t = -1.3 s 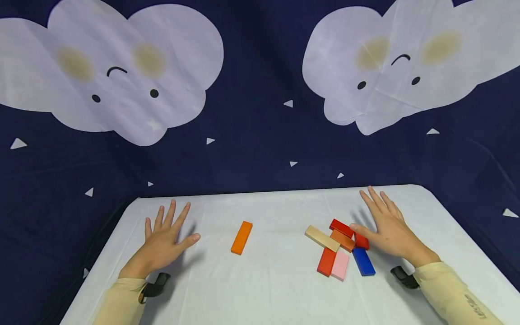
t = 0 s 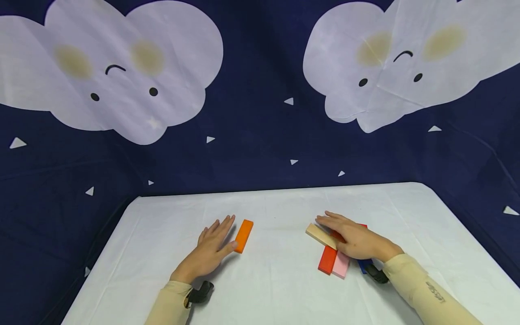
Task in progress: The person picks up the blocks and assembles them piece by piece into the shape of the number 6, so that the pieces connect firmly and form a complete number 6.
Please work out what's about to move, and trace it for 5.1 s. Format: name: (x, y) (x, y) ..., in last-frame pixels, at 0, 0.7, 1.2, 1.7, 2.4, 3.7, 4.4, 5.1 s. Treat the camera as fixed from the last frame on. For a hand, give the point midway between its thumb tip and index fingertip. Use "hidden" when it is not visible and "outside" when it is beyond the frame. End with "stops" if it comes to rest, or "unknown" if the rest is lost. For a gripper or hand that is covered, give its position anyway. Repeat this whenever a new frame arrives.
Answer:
long natural wood block: (323, 237) (319, 232) (316, 229) (316, 229) (312, 226) (290, 211) (280, 207) (268, 206)
left hand: (236, 229) (243, 238) (242, 238) unknown
right hand: (328, 231) (323, 232) (323, 227) (317, 229) (312, 226) (289, 210) (279, 208) (268, 206)

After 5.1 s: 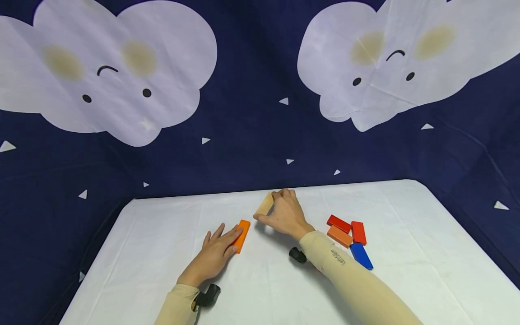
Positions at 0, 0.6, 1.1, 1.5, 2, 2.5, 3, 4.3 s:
right hand: (265, 206) (259, 206) (256, 207) (255, 208) (254, 210) (254, 211) (257, 208) (280, 200)

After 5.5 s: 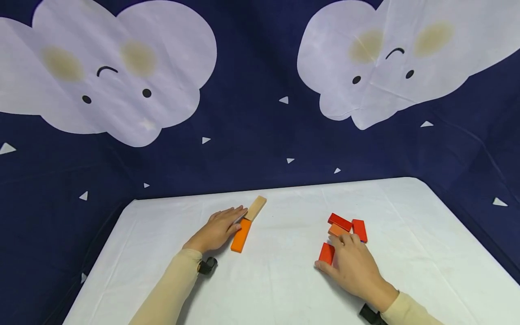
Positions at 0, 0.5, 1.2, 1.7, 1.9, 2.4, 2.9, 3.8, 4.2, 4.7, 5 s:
red block: (326, 255) (325, 255) (322, 253) (308, 253) (301, 255) (283, 259) (271, 261) (248, 261) (239, 263) stops
right hand: (324, 251) (322, 256) (319, 253) (305, 255) (298, 256) (279, 260) (266, 263) (245, 263) (238, 264) (233, 265) (233, 265)

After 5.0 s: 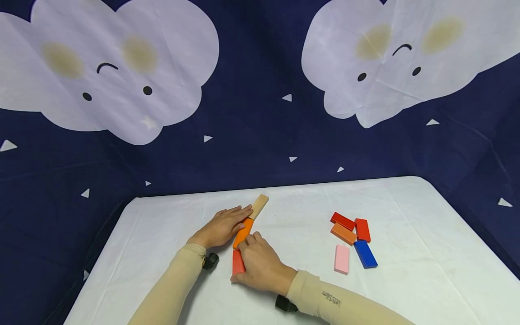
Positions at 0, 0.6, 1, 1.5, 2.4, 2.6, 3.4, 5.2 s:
right hand: (236, 265) (234, 265) (240, 265) (239, 266) (250, 260) (261, 256) (307, 251) (341, 258)

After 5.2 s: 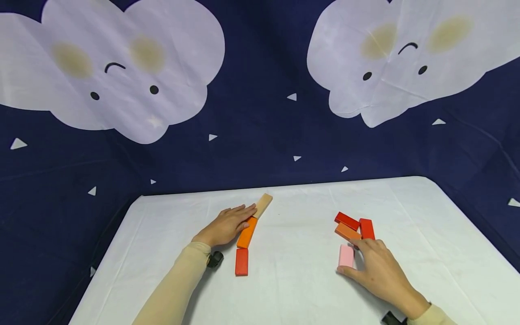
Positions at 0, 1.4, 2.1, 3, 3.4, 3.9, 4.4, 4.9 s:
pink block: (346, 257) (339, 256) (319, 262) (295, 274) (283, 276) (273, 280) (263, 285) (255, 288)
right hand: (345, 258) (338, 259) (317, 264) (292, 275) (280, 278) (269, 281) (259, 287) (250, 290)

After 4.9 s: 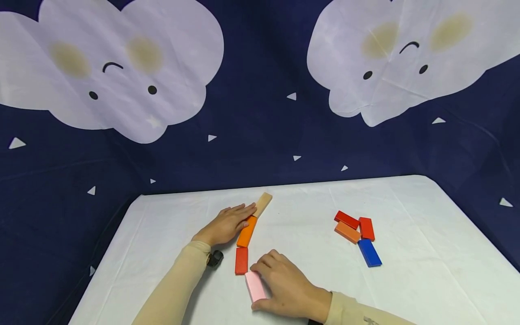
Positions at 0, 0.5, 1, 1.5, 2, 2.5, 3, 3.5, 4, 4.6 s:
right hand: (250, 290) (243, 293) (241, 294) (242, 295) (243, 296) (244, 295) (245, 294) (247, 291) (264, 270) (295, 251)

